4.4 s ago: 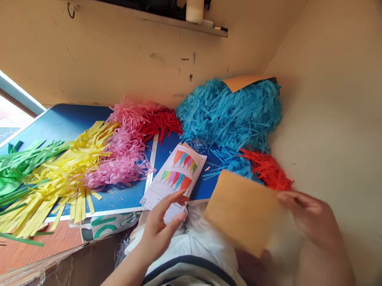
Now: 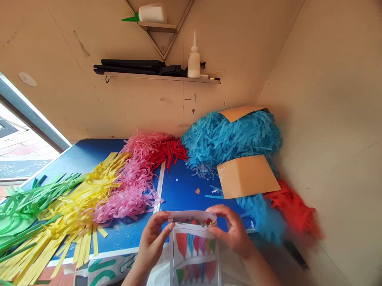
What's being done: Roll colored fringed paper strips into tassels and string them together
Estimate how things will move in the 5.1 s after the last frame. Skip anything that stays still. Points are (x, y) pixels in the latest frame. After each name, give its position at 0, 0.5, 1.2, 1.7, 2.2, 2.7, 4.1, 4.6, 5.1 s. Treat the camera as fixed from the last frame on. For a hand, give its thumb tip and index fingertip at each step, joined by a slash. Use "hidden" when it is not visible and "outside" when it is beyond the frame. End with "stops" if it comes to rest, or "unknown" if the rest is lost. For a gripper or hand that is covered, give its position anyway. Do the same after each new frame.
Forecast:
tassel garland package: (195, 252) (195, 257) (196, 265) (192, 276) (183, 281) (190, 276) (223, 270) (226, 275) hidden
left hand: (171, 223)/(169, 215) (174, 233)/(175, 235) (179, 244)/(183, 236) (183, 253)/(187, 241) (177, 266)/(177, 243) (183, 261)/(188, 240) (227, 254)/(232, 242) (227, 265)/(232, 253) (223, 269)/(226, 260)
right hand: (212, 227)/(211, 213) (214, 226)/(213, 234) (209, 243)/(207, 235) (195, 249)/(193, 249) (185, 252)/(183, 249) (191, 251)/(191, 256) (211, 264)/(214, 249) (219, 273)/(215, 253) (225, 278)/(217, 255)

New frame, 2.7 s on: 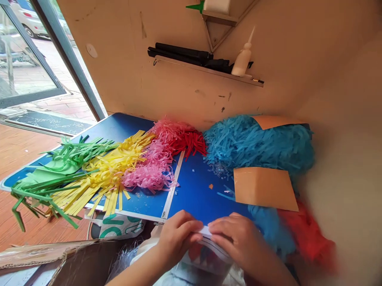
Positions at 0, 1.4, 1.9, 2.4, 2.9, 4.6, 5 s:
tan sticker backing sheet: (264, 188) (264, 188) (264, 188) (264, 188) (264, 188) (288, 260) (231, 236)
tassel garland package: (204, 253) (235, 259) (241, 263) hidden hidden outside (242, 269)
left hand: (200, 238)/(203, 224) (245, 246)/(248, 239) (245, 254)/(249, 247) (241, 256)/(242, 251) (231, 260)/(238, 254) outside/(240, 281) (230, 261)/(231, 253)
right hand: (209, 233)/(206, 237) (221, 250)/(225, 240) (234, 259)/(228, 242) (241, 264)/(231, 244) (235, 258)/(227, 246) (310, 239)/(295, 243) (233, 221)/(228, 222)

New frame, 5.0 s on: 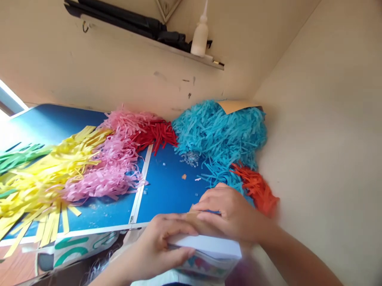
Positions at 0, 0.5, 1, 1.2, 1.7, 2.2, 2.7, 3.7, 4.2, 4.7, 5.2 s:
tan sticker backing sheet: (202, 223) (200, 221) (201, 218) (201, 219) (203, 218) (204, 218) (202, 219) (202, 220) (201, 220) (208, 220) (236, 172)
tassel garland package: (208, 257) (201, 247) (202, 244) (199, 243) (199, 241) (196, 242) (197, 240) (197, 241) (196, 242) (195, 238) (196, 231)
left hand: (196, 254)/(198, 243) (191, 244)/(195, 235) (191, 242)/(195, 232) (191, 238)/(194, 230) (190, 239)/(194, 231) (188, 237)/(193, 228) (188, 238)/(194, 210) (187, 242)/(192, 205) (187, 240)/(191, 206) (180, 236)/(179, 201) (178, 228)/(186, 217)
right hand: (198, 213)/(193, 215) (193, 210)/(190, 211) (191, 208)/(190, 208) (192, 207)/(189, 205) (192, 202)/(189, 202) (192, 205)/(192, 211) (191, 208)/(190, 210) (189, 208)/(188, 207) (192, 211)/(188, 214) (215, 205)/(212, 177) (257, 171)/(286, 164)

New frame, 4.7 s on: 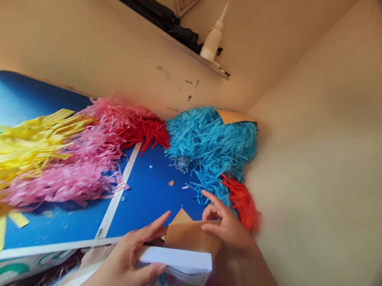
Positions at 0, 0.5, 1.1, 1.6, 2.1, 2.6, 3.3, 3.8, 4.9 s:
tan sticker backing sheet: (192, 235) (226, 184) stops
tassel garland package: (179, 265) (182, 258) (170, 277) outside (208, 238) (201, 217) (196, 215) (185, 231) outside
small clear round sticker: hidden hidden (203, 198) (263, 190) hidden hidden hidden hidden hidden
left hand: (161, 261)/(166, 215) (160, 253)/(173, 239) (161, 257)/(173, 246) outside (178, 251)/(190, 230) (174, 239)/(188, 221) (174, 247)/(181, 229) (163, 268)/(179, 234) outside
right hand: (205, 223)/(205, 189) (250, 187)/(277, 183) (182, 250)/(199, 201) outside/(266, 202) outside/(219, 252) (212, 235)/(195, 227) (201, 226)/(187, 222) (203, 237)/(184, 236) (181, 272)/(178, 241)

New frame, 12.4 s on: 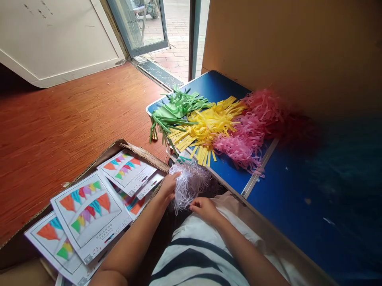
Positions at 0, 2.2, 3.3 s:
right hand: (190, 207)/(189, 210) outside outside

